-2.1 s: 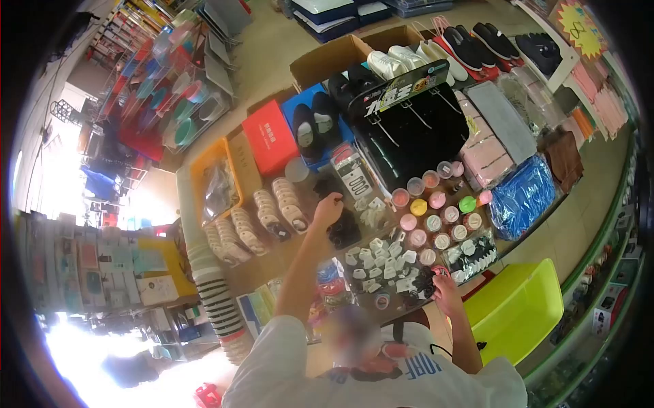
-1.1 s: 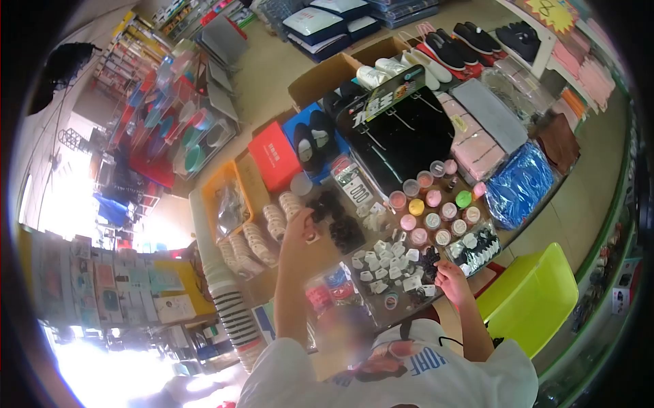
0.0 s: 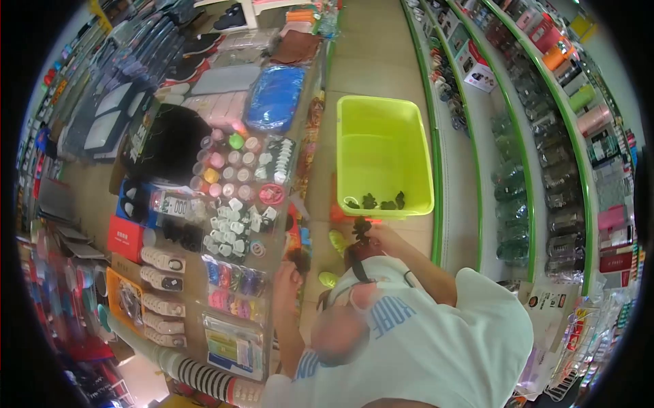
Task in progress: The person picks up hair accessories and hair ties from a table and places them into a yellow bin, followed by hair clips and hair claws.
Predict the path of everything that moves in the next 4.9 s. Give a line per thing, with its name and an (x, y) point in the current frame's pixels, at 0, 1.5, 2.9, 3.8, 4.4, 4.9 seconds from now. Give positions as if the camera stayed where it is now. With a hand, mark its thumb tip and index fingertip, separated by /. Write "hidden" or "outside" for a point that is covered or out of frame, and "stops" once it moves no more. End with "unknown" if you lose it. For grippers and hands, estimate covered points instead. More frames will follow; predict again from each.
black flower hair accessory: (362, 228) (382, 200) hidden hidden hidden hidden
black flower hair accessory: (299, 261) (362, 182) hidden hidden hidden hidden
black hair accessory: hidden hidden (167, 242) (153, 230) (244, 217) (257, 232)
left hand: (291, 265)/(292, 265) (355, 184)/(352, 185) (259, 311)/(263, 310) (224, 294)/(229, 293) (170, 234)/(170, 231) (171, 232)/(171, 234)
right hand: (366, 234)/(370, 234) (383, 192)/(384, 195) (184, 236)/(187, 237) (153, 224)/(157, 224) (261, 211)/(265, 218) (272, 223)/(275, 231)

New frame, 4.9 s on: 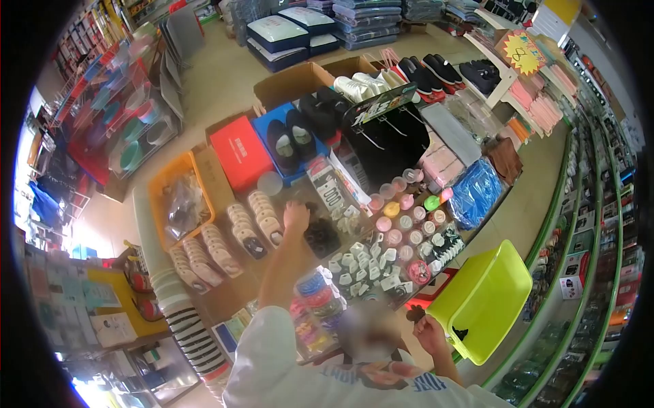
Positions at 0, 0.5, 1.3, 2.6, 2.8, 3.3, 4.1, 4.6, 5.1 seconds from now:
black hair accessory: (415, 314) (416, 331) (464, 369) (485, 322) (468, 319) (476, 326) hidden hidden hidden
black hair accessory: (306, 209) (323, 241) (449, 336) (458, 314) (459, 316) (459, 317) hidden hidden hidden
left hand: (306, 210)/(302, 209) (326, 240)/(326, 243) (441, 335)/(436, 338) (453, 321)/(448, 316) (457, 319)/(452, 316) (459, 326)/(454, 322) (431, 377)/(425, 374) (368, 391)/(364, 388) (321, 370)/(319, 367)
right hand: (429, 316)/(426, 324) (429, 330)/(420, 328) (463, 370)/(457, 372) (485, 326)/(484, 328) (467, 324)/(466, 327) (472, 335)/(469, 333) (469, 376)/(467, 373) (423, 372)/(424, 367) (389, 355)/(390, 349)

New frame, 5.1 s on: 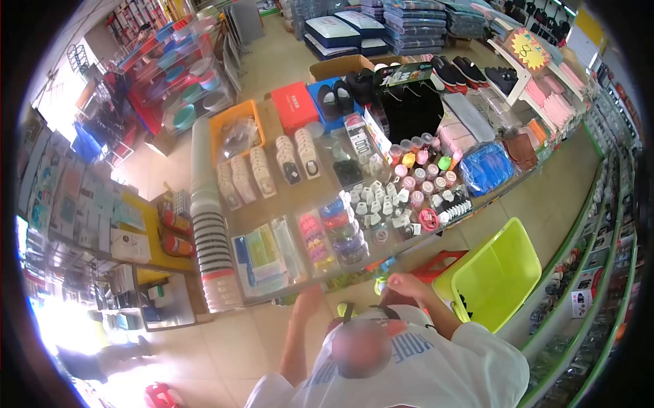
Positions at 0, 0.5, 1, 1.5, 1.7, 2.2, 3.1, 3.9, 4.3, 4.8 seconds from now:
white card of black hair clips with dark back: (361, 143) (361, 143) (361, 143) (361, 143) (359, 139) (362, 122) (403, 167) (427, 217) (458, 293) (480, 283)
white card of black hair clips: hidden hidden hidden hidden hidden hidden (363, 137) (350, 243) (390, 278) (466, 278)
left hand: (320, 291)/(319, 288) (345, 259)/(344, 260) (345, 270)/(344, 269) (343, 264)/(342, 264) (341, 252)/(339, 253) (343, 201)/(342, 200) (358, 138)/(354, 140) (334, 237)/(334, 239) (382, 267)/(381, 267) (454, 272)/(452, 273)
right hand: (388, 285)/(391, 282) (380, 195)/(380, 194) (347, 129)/(359, 119) (348, 122)/(359, 108) (351, 123)/(355, 119) (373, 112)/(375, 109) (424, 155)/(423, 153) (444, 220)/(449, 218) (484, 290)/(485, 291) (494, 289)/(494, 288)

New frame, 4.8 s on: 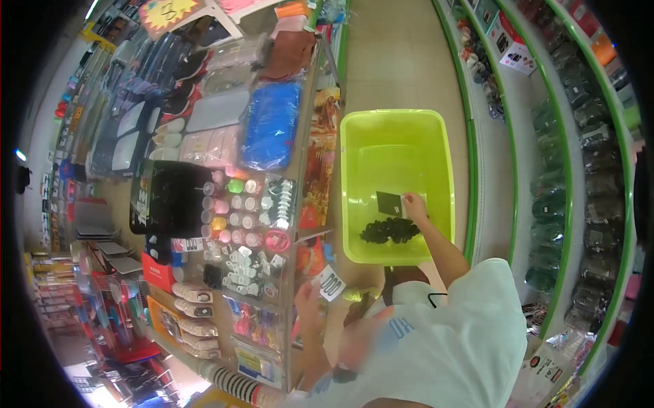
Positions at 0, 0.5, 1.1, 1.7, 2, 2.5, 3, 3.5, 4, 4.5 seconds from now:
white card of black hair clips with dark back: (389, 203) (373, 210) stops
white card of black hair clips: (328, 284) (360, 237) (382, 208) stops
left hand: (317, 285)/(318, 284) (352, 235)/(351, 232) (381, 202)/(380, 198) (375, 199)/(375, 191) (378, 200)/(378, 192) (366, 231)/(363, 223) (296, 350)/(294, 347) (261, 352)/(260, 350) (250, 341)/(249, 339) (237, 330)/(237, 328)
right hand: (404, 199)/(404, 196) (389, 199)/(394, 194) (411, 216)/(412, 215) (407, 226)/(408, 225) (408, 230)/(408, 229) (381, 229)/(381, 227) (285, 303)/(285, 298) (211, 289)/(211, 282) (187, 255)/(182, 236) (184, 257)/(178, 243)

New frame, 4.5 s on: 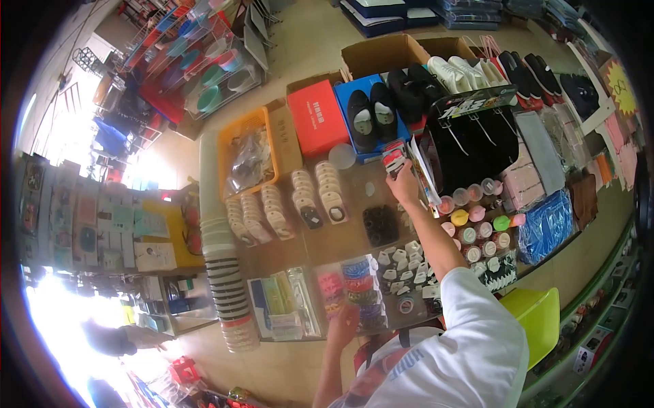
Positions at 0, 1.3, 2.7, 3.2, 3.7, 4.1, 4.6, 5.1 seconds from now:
small white card of black hair clips: (396, 166) (412, 364) (493, 342) (508, 344) hidden hidden hidden hidden
red card of black hair clips: (393, 154) (369, 328) (440, 381) (492, 343) (490, 345) (484, 346) (484, 346) hidden
left hand: (358, 314)/(356, 309) (355, 346)/(356, 342) (457, 388)/(461, 380) (503, 349)/(508, 344) (498, 357)/(498, 355) (471, 376)/(473, 371) (359, 388)/(358, 386) (335, 353)/(336, 350)
right hand: (389, 175)/(406, 160) (407, 372)/(415, 365) (489, 342)/(486, 342) (486, 381)/(482, 380) (479, 401)/(478, 398) (516, 367)/(518, 363) (443, 388)/(448, 380) (402, 355)/(407, 347)

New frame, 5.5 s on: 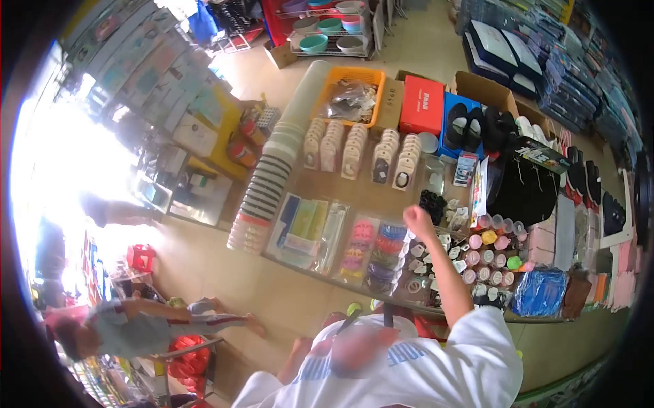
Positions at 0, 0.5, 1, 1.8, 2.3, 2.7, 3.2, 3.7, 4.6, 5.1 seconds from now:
beige card with black hair tie: (402, 178) (402, 177) (419, 242) (403, 171) stops
blue card of hair clips: (465, 169) (465, 169) (465, 169) (465, 169) (465, 169) (467, 166) (465, 182) (453, 279) (429, 260) (418, 338)
red card of black hair pins: hidden hidden hidden hidden hidden hidden (466, 158) (467, 170) (363, 271) (373, 292)
left hand: (310, 339)/(310, 340) (304, 315)/(306, 315) (368, 189)/(366, 188) (352, 231)/(352, 228) (361, 216)/(362, 214) (354, 222)/(354, 220) (402, 193)/(402, 193) (461, 178)/(458, 180) (347, 273)/(346, 273) (360, 281)/(359, 277)
right hand: (403, 214)/(406, 214) (395, 170)/(410, 174) (410, 244)/(422, 241) (397, 169)/(415, 169) (417, 177)/(428, 176) (455, 168)/(471, 174) (453, 181)/(468, 179) (441, 278)/(454, 275) (416, 273)/(428, 266) (415, 342)/(422, 339)

